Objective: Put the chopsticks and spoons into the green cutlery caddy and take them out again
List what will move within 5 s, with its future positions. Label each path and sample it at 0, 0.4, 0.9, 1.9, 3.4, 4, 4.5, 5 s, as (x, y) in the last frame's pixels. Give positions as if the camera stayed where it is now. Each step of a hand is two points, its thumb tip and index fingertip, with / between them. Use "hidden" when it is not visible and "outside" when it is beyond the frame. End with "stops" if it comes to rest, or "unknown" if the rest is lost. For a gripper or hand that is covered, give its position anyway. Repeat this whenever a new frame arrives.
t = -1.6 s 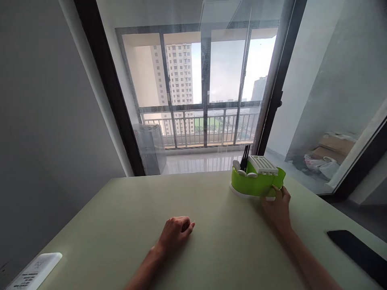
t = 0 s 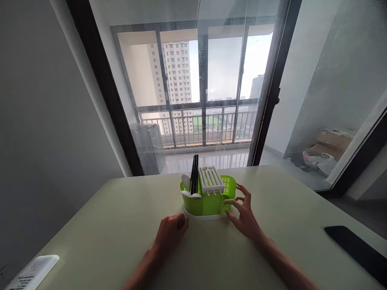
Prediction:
bunch of black chopsticks: (194, 176) (194, 176) (194, 176) (202, 174) (151, 160) (156, 205) (160, 211) (162, 212)
left hand: (186, 220)/(180, 231) (187, 221)/(181, 232) (172, 196)/(171, 206) (203, 160)/(201, 165) (104, 133)/(114, 149) (142, 171)/(147, 188) (150, 180)/(152, 196) (154, 183)/(155, 199)
right hand: (228, 209)/(225, 205) (230, 207)/(228, 205) (243, 196)/(241, 199) (237, 196)/(236, 206) stops

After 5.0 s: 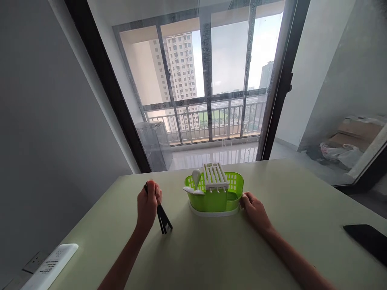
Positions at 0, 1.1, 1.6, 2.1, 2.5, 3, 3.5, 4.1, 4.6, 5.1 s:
bunch of black chopsticks: (158, 209) hidden (128, 247) (124, 252) stops
pair of white spoons: (193, 191) (193, 191) (193, 191) (193, 191) (193, 191) (193, 191) (196, 189) (199, 187) (191, 179) (154, 207)

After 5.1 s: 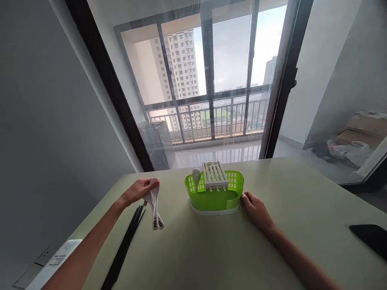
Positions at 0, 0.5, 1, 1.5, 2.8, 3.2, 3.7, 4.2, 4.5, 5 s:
pair of white spoons: (155, 205) (150, 233) (146, 237) stops
single white spoon: (197, 178) (197, 178) (197, 178) (197, 178) (181, 161) (162, 201) (161, 238) (162, 233) (162, 232) (155, 241)
left hand: (161, 184)/(156, 190) (165, 212)/(158, 218) (163, 216)/(155, 218) (163, 213)/(158, 209) (180, 155)/(178, 159) (166, 190)/(165, 201) (168, 224)/(159, 241) (164, 224)/(161, 238) (165, 224)/(160, 233) (223, 201)/(224, 181)

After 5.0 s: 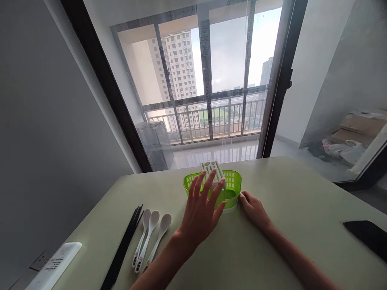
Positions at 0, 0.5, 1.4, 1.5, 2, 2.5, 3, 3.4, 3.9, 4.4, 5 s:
green cutlery caddy: (213, 191) (194, 183) (147, 183) stops
left hand: (221, 201)/(222, 181) (196, 181)/(196, 171) (158, 189)/(156, 177) (170, 203)/(173, 197) (189, 247)/(194, 257) (189, 248)/(193, 258) (186, 244)/(192, 253) stops

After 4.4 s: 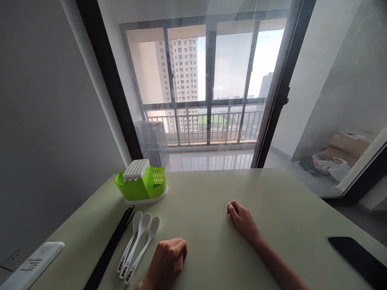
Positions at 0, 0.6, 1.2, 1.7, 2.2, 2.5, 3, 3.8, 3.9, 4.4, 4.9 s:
bunch of black chopsticks: (112, 246) (112, 246) (112, 246) (112, 246) (112, 246) (112, 246) (102, 259) (109, 249) (109, 250) (107, 249) (103, 244)
left hand: (178, 250)/(182, 262) (177, 251)/(183, 261) (177, 251)/(183, 262) (179, 253)/(184, 265) (117, 264)/(122, 263) (103, 267)/(88, 257) (106, 258)/(94, 248) (107, 252)/(107, 246) (107, 253)/(109, 248) (104, 251)/(109, 243) (100, 251)/(105, 250)

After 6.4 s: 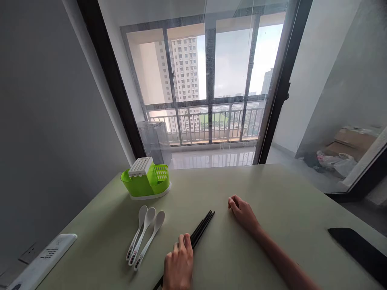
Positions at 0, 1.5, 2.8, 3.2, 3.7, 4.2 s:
bunch of black chopsticks: (189, 245) (190, 253) stops
pair of white spoons: (140, 233) (143, 226) (156, 217) (204, 218) (227, 230) (227, 236)
single white spoon: (151, 238) (152, 234) (158, 221) (204, 226) (229, 242) (230, 249)
left hand: (179, 250)/(187, 238) (149, 234)/(138, 227) (156, 227)/(157, 224) (195, 235)/(202, 229) (217, 245)/(222, 235) (223, 250)/(223, 233)

